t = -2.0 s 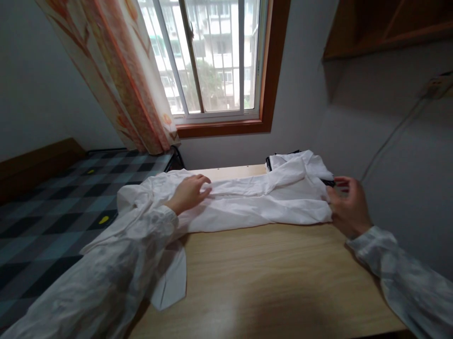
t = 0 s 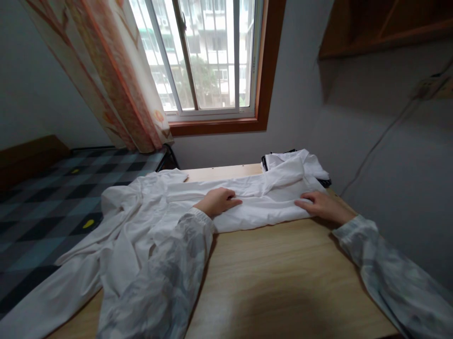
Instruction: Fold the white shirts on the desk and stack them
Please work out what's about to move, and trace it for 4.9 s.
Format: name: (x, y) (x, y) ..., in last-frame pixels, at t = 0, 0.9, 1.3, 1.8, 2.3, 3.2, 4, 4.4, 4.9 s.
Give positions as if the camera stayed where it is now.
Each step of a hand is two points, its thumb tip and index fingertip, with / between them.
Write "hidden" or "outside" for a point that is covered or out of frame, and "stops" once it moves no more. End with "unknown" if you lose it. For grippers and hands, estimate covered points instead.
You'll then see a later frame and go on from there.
left hand: (242, 202)/(232, 206) (220, 199)/(208, 206) (208, 199)/(195, 206) (214, 205)/(216, 198) (229, 222)/(229, 204) (197, 203)/(199, 200) (197, 205)/(197, 207) (189, 202)/(187, 207) (214, 217)/(213, 200)
right hand: (294, 202)/(300, 206) (269, 200)/(277, 205) (271, 198)/(276, 202) (269, 199)/(277, 203) (248, 222)/(240, 203) (260, 198)/(256, 195) (264, 194)/(259, 194) (267, 197)/(262, 197) (226, 211)/(224, 194)

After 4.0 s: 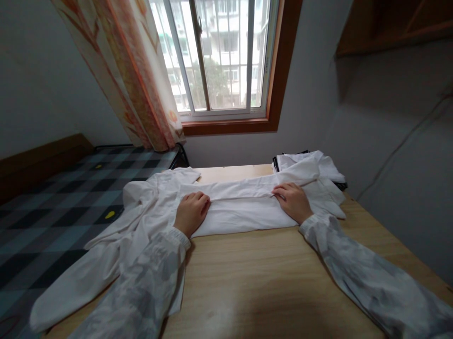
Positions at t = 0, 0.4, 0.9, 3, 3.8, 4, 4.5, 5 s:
white shirt: (252, 203) (254, 205) (255, 204) (264, 221) stops
stack of folded white and striped clothes: (302, 159) (302, 159) (302, 159) (302, 159) (304, 169) (304, 168) (299, 164) (302, 164)
left hand: (210, 202)/(209, 204) (202, 198)/(200, 203) (226, 214)/(225, 198) (190, 199)/(185, 205) stops
right hand: (275, 194)/(270, 194) (278, 197)/(273, 197) (237, 209)/(236, 192) (323, 200)/(330, 194) (318, 192)/(310, 178) (313, 188)/(307, 174) (313, 179)/(306, 170) (316, 194)/(321, 189)

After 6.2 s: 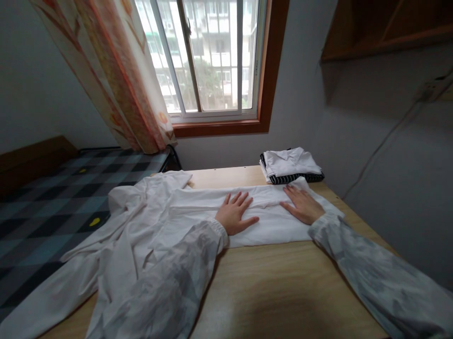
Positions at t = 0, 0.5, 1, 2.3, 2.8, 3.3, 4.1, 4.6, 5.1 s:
left hand: (257, 219)/(254, 200) (247, 216)/(240, 198) (241, 212)/(240, 204) (243, 217)/(241, 200) (199, 220)/(198, 214) (190, 212)/(194, 207) (200, 217)/(194, 214) (195, 224)/(188, 220) (196, 216)/(186, 214)
right hand: (282, 202)/(282, 188) (305, 196)/(307, 190) (309, 184)/(313, 189) (258, 215)/(253, 196) (274, 211)/(275, 194) (294, 207)/(294, 192) (253, 215)/(257, 215) (253, 221)/(258, 218) (257, 209)/(261, 210)

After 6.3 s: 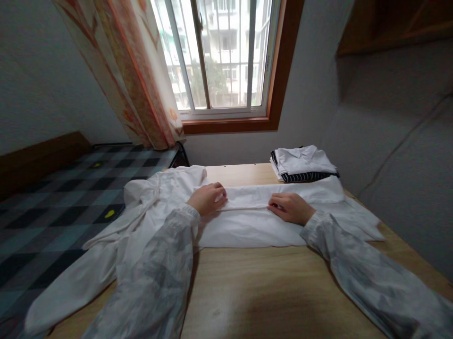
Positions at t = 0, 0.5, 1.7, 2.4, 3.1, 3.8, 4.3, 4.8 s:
left hand: (227, 200)/(224, 201) (237, 207)/(233, 190) (239, 208)/(233, 189) unknown
right hand: (269, 207)/(273, 210) (291, 206)/(290, 206) (271, 209)/(266, 192) (320, 204)/(319, 205) (322, 199)/(319, 189) (330, 187)/(335, 188) (334, 181)/(338, 182) (327, 182)/(325, 173)

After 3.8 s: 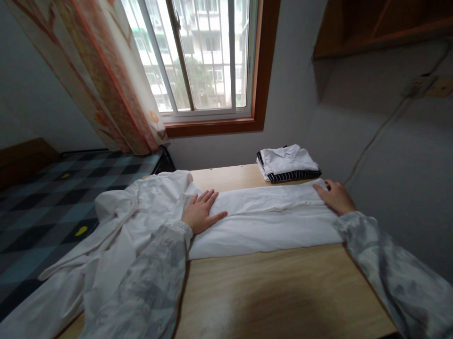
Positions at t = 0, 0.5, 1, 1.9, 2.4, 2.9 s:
left hand: (226, 213)/(219, 193) (226, 212)/(218, 193) (226, 210)/(222, 193) (215, 215)/(210, 200) (189, 206)/(177, 206) (194, 215)/(187, 214)
right hand: (314, 185)/(319, 185) (318, 179)/(321, 179) (311, 181)/(309, 172) (311, 204)/(310, 191) (316, 199)/(322, 186) (315, 196)/(320, 184)

